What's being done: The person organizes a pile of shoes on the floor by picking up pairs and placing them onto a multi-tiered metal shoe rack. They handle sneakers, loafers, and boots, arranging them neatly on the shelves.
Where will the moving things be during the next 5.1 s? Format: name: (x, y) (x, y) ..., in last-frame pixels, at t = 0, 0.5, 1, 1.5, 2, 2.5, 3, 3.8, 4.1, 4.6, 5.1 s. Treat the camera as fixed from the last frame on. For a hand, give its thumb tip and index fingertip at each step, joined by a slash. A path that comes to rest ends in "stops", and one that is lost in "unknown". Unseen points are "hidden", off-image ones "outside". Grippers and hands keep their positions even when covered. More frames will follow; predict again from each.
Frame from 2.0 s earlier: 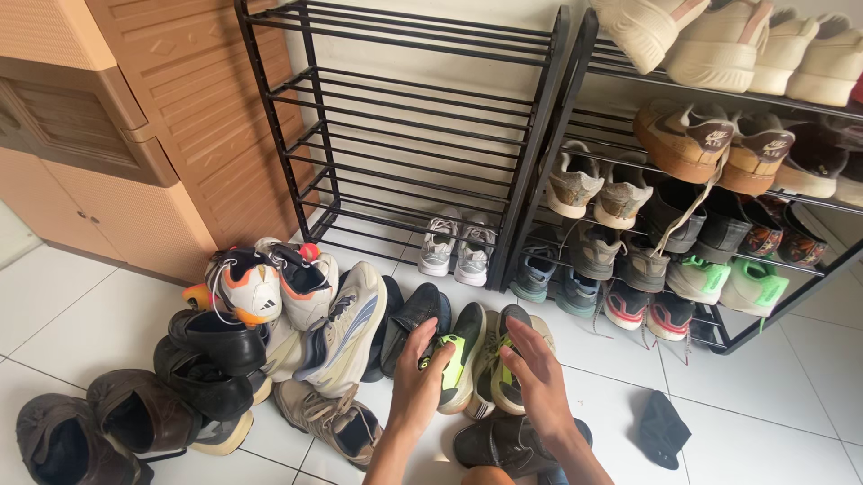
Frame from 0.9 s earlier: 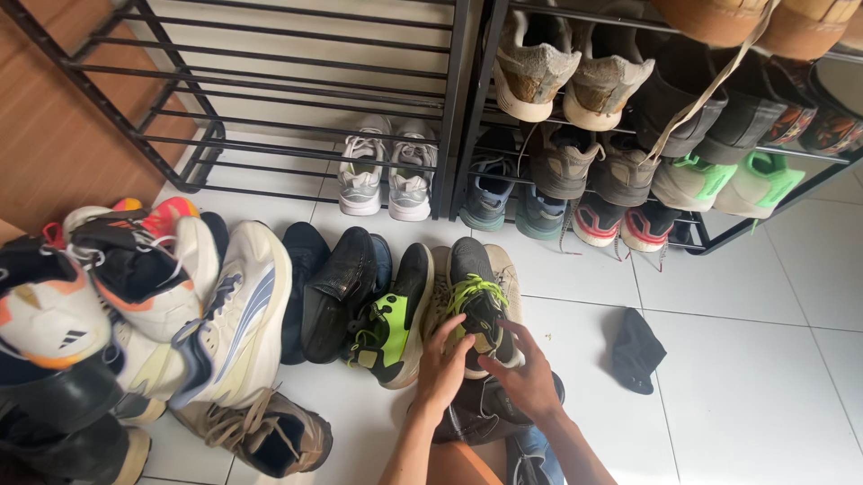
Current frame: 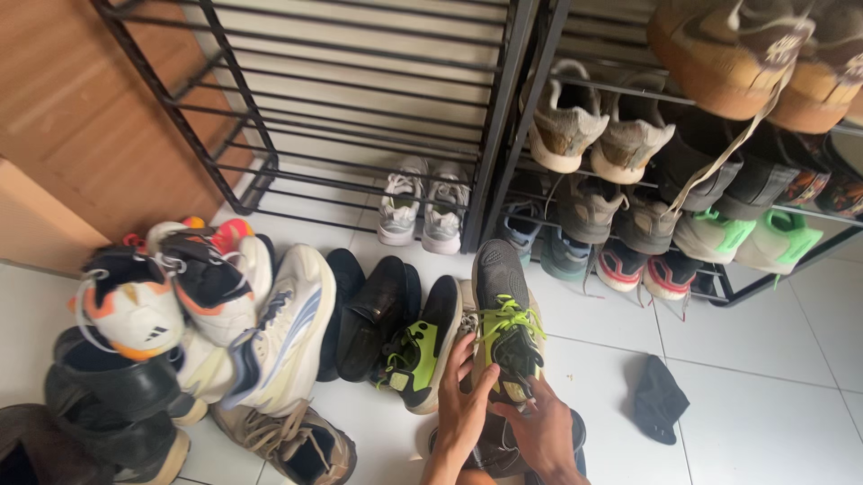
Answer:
black and neon green sneaker: (508, 323) (463, 361) (415, 399) (389, 326) (367, 248) (357, 209) (361, 192) (367, 173) (365, 176) (361, 187) (361, 187)
left hand: (495, 369)/(473, 335) (474, 433)/(437, 366) (411, 455)/(390, 395) (386, 339)/(369, 324) (374, 263)/(363, 263) (374, 226)/(342, 230) (364, 214)/(346, 218) (367, 192)/(344, 179) (370, 204)/(347, 203) (356, 231)/(333, 215) (357, 288)/(333, 259)
right hand: (497, 406)/(514, 375) (481, 480)/(497, 443) outside/(452, 457) (393, 396)/(406, 353) (372, 298)/(385, 274) (357, 254)/(370, 242) (345, 239)/(361, 217) (350, 213)/(364, 198) (358, 229)/(368, 191) (399, 246)/(408, 223) (415, 283)/(424, 253)

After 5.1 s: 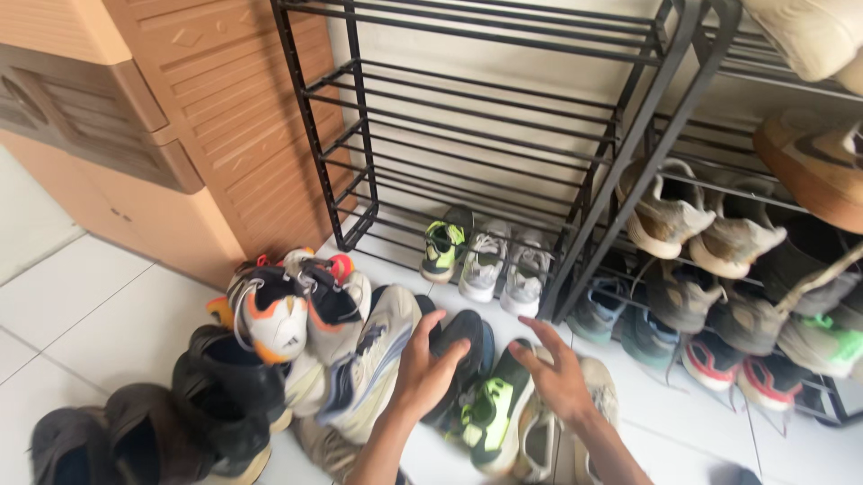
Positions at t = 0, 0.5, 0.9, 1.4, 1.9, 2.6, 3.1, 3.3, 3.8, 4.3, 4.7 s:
black and neon green sneaker: (496, 408) (496, 408) (496, 408) (496, 408) (496, 408) (496, 397) (496, 392) (501, 394) (505, 419) (476, 389) (457, 355)
left hand: (464, 346)/(441, 314) (460, 396)/(437, 356) (465, 436)/(441, 387) (468, 444)/(441, 392) (472, 436)/(449, 392) (483, 436)/(465, 414) (467, 424)/(459, 424) (466, 422)/(460, 421) (517, 458)/(486, 423) (494, 426)/(467, 396) (476, 377)/(443, 358)
right hand: (515, 350)/(522, 322) (544, 416)/(548, 375) (571, 459)/(567, 412) (581, 470)/(576, 422) (585, 456)/(583, 415) (492, 454)/(506, 411) (473, 451)/(486, 417) (485, 451)/(501, 428) outside/(541, 484) outside/(524, 429) (467, 434)/(492, 376)

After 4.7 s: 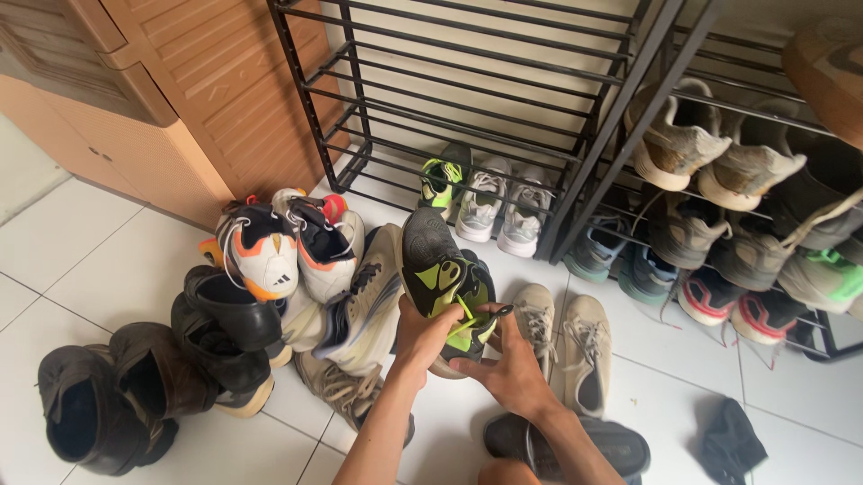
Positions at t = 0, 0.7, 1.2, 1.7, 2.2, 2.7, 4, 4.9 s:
black and neon green sneaker: (448, 292) (415, 222) (402, 183) (378, 172) (383, 172) (389, 177) (405, 168) (405, 168)
left hand: (462, 311)/(430, 293) (427, 217)/(390, 231) (400, 162)/(391, 180) (369, 148)/(363, 167) (370, 156)/(373, 170) (369, 186)/(371, 179) (378, 159)/(380, 155) (429, 235)/(418, 218)
right hand: (451, 364)/(478, 310) (418, 252)/(434, 224) (392, 187)/(410, 173) (360, 180)/(387, 158) (364, 186)/(386, 162) (373, 205)/(388, 187) (446, 206)/(449, 202) (494, 258)/(497, 241)

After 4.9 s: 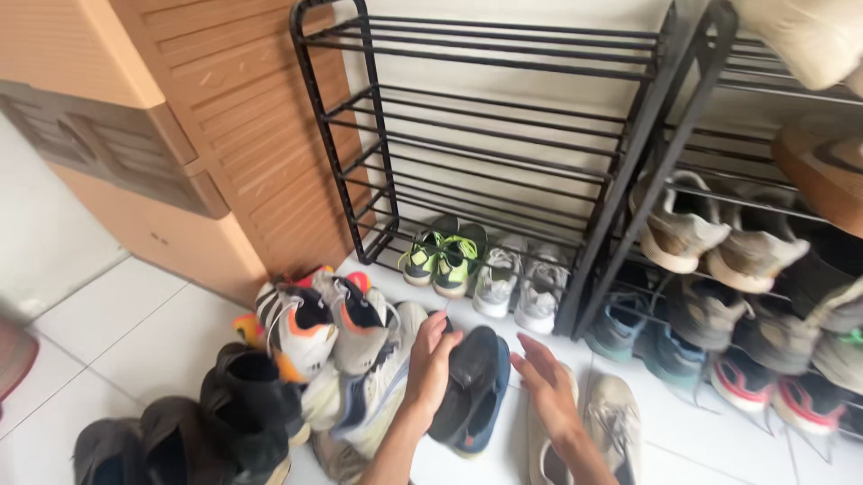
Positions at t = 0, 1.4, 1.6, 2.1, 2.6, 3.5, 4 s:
left hand: (455, 340)/(444, 320) outside/(407, 473) outside/(406, 477) outside/(464, 460) (566, 484)/(561, 461) (629, 476)/(606, 458) (632, 481)/(606, 465)
right hand: (521, 362)/(522, 341) outside/(567, 469) outside/(564, 474) outside/(614, 457) outside/(666, 481) outside/(661, 479) outside/(652, 474)

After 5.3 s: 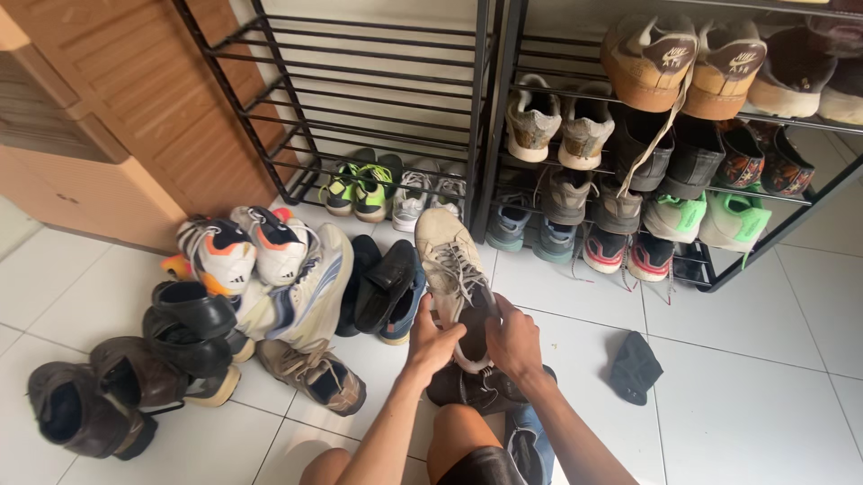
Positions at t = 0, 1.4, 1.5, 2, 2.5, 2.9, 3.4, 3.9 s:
beige lace-up sneaker: (456, 286) (395, 288) (381, 289) (322, 261) (310, 201) (305, 199) (303, 184) (319, 170)
left hand: (462, 328)/(427, 294) (392, 321)/(377, 287) (380, 319)/(372, 288) (330, 287)/(328, 269) (317, 195)/(317, 204) (313, 192)/(306, 202) (302, 195)/(304, 195) (311, 189)/(310, 187)
right hand: (496, 321)/(491, 297) (404, 330)/(444, 288) (379, 337)/(420, 285) (308, 341)/(331, 294) (309, 221)/(328, 203) (304, 212)/(310, 193) (297, 209)/(301, 191) (312, 202)/(314, 187)

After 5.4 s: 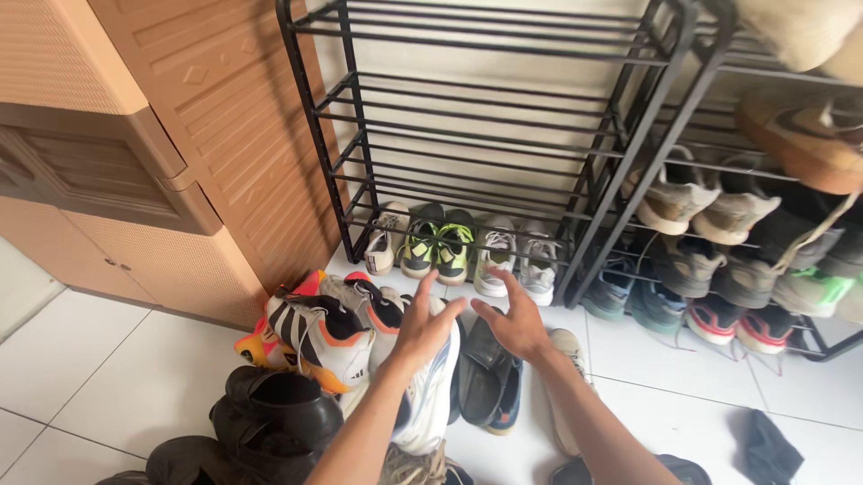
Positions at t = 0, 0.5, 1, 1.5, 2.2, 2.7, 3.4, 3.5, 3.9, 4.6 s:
beige lace-up sneaker: (568, 377) (568, 377) (568, 377) (568, 377) (557, 384) (567, 384) (552, 367) (539, 356) (478, 280) (388, 246)
left hand: (461, 298)/(433, 268) (515, 373)/(481, 333) (545, 399)/(513, 360) (579, 409)/(554, 380) (577, 425)/(557, 403) (584, 416)/(543, 389) (569, 413)/(547, 393) (558, 404)/(539, 384) (478, 312)/(464, 304) (372, 252)/(370, 267)
right hand: (473, 303)/(493, 267) (532, 390)/(551, 348) (580, 408)/(599, 378) (587, 433)/(608, 409) (568, 445)/(575, 431) (586, 444)/(587, 435) (575, 467)/(594, 413) (564, 460)/(581, 412) (477, 362)/(501, 324) (373, 289)/(391, 262)

